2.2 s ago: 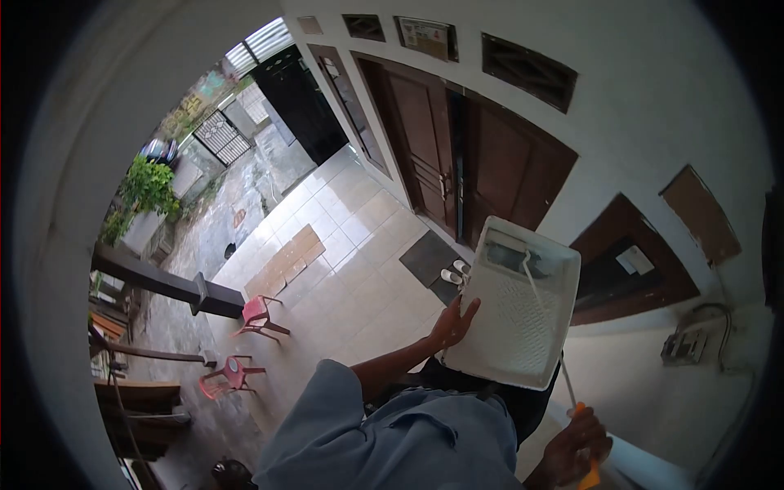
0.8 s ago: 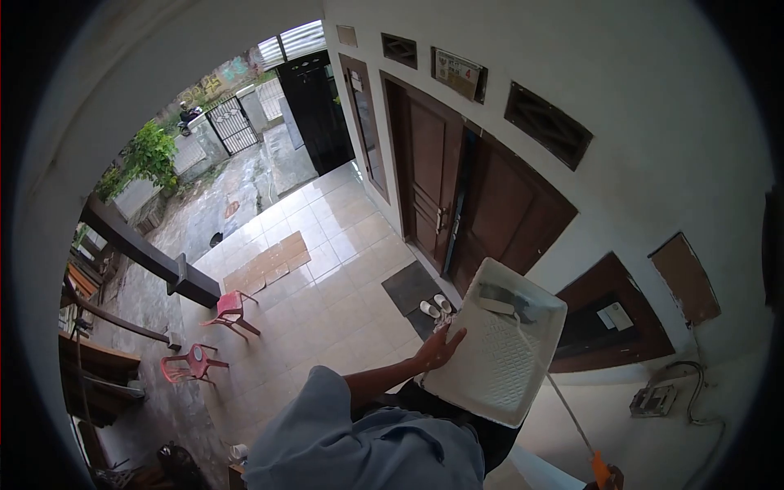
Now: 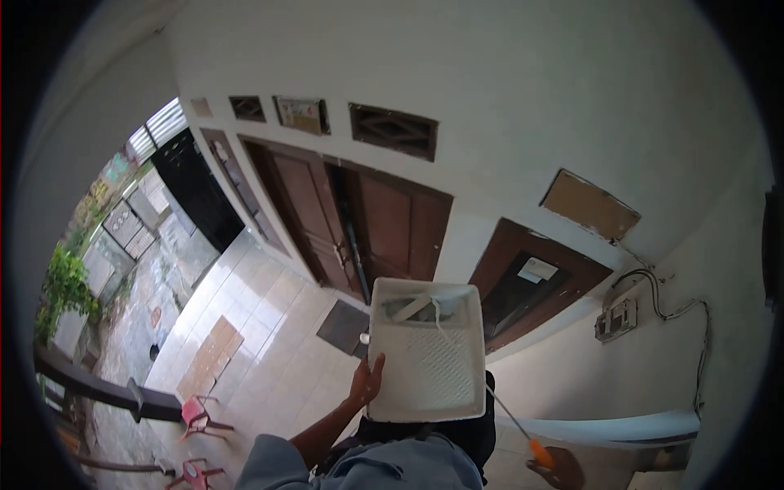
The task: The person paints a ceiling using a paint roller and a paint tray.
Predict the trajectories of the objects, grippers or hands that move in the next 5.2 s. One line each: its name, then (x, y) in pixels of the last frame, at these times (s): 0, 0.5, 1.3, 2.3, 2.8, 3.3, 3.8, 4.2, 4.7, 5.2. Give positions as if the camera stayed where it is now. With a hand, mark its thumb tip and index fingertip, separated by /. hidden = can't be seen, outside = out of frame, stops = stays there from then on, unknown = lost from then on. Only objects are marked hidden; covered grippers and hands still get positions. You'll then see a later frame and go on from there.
paint roller with long orange handle: (490, 392) (564, 143) (547, 118) (500, 386) (517, 382) (524, 365) (504, 378) (471, 380) (502, 331) (648, 42)
right hand: (531, 463)/(538, 461) (604, 274)/(598, 269) (556, 237)/(563, 224) (532, 457)/(532, 458) (554, 453)/(563, 436) (569, 447)/(576, 424) (555, 452)/(562, 427) (519, 446)/(524, 429) (553, 421)/(573, 394) (671, 139)/(677, 109)

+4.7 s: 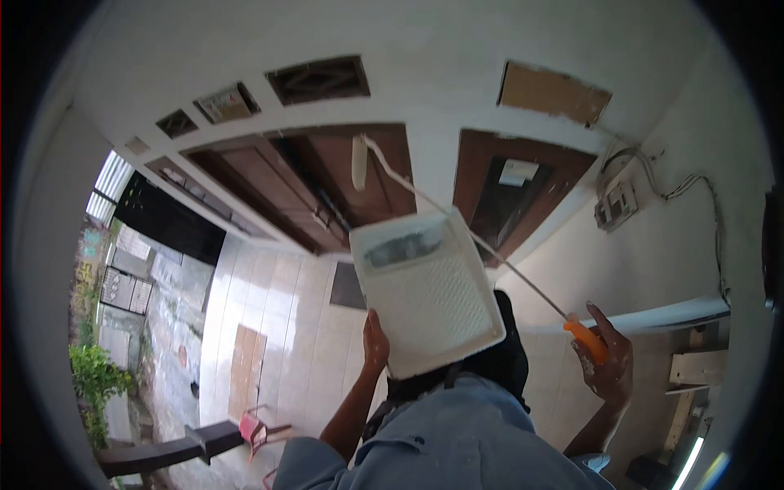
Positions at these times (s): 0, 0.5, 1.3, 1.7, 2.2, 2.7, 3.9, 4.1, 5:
paint roller with long orange handle: (490, 251) hidden outside (526, 135) outside (553, 223) (528, 291) (533, 292) (526, 290)
right hand: (575, 340)/(590, 305) outside (557, 19)/outside (529, 238)/(535, 221) (526, 133)/(530, 110) (573, 317)/(577, 299) (630, 370)/(601, 351) (651, 356)/(621, 350) (648, 346)/(624, 349)

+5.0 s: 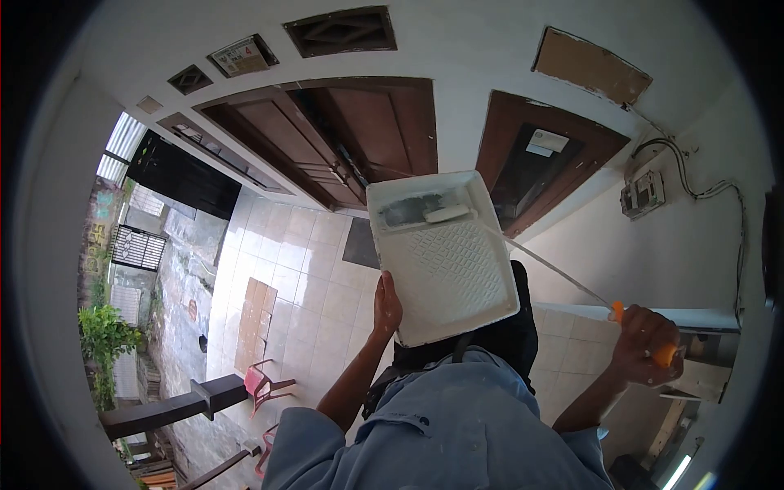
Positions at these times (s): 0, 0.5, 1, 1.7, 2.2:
white plastic paint tray: (441, 257) (440, 254) (435, 261) (426, 272) (426, 267)
paint roller with long orange handle: (554, 269) (536, 263) (526, 264) (508, 265) (511, 257)
right hand: (671, 355)/(646, 352) (647, 356)/(627, 342) unknown

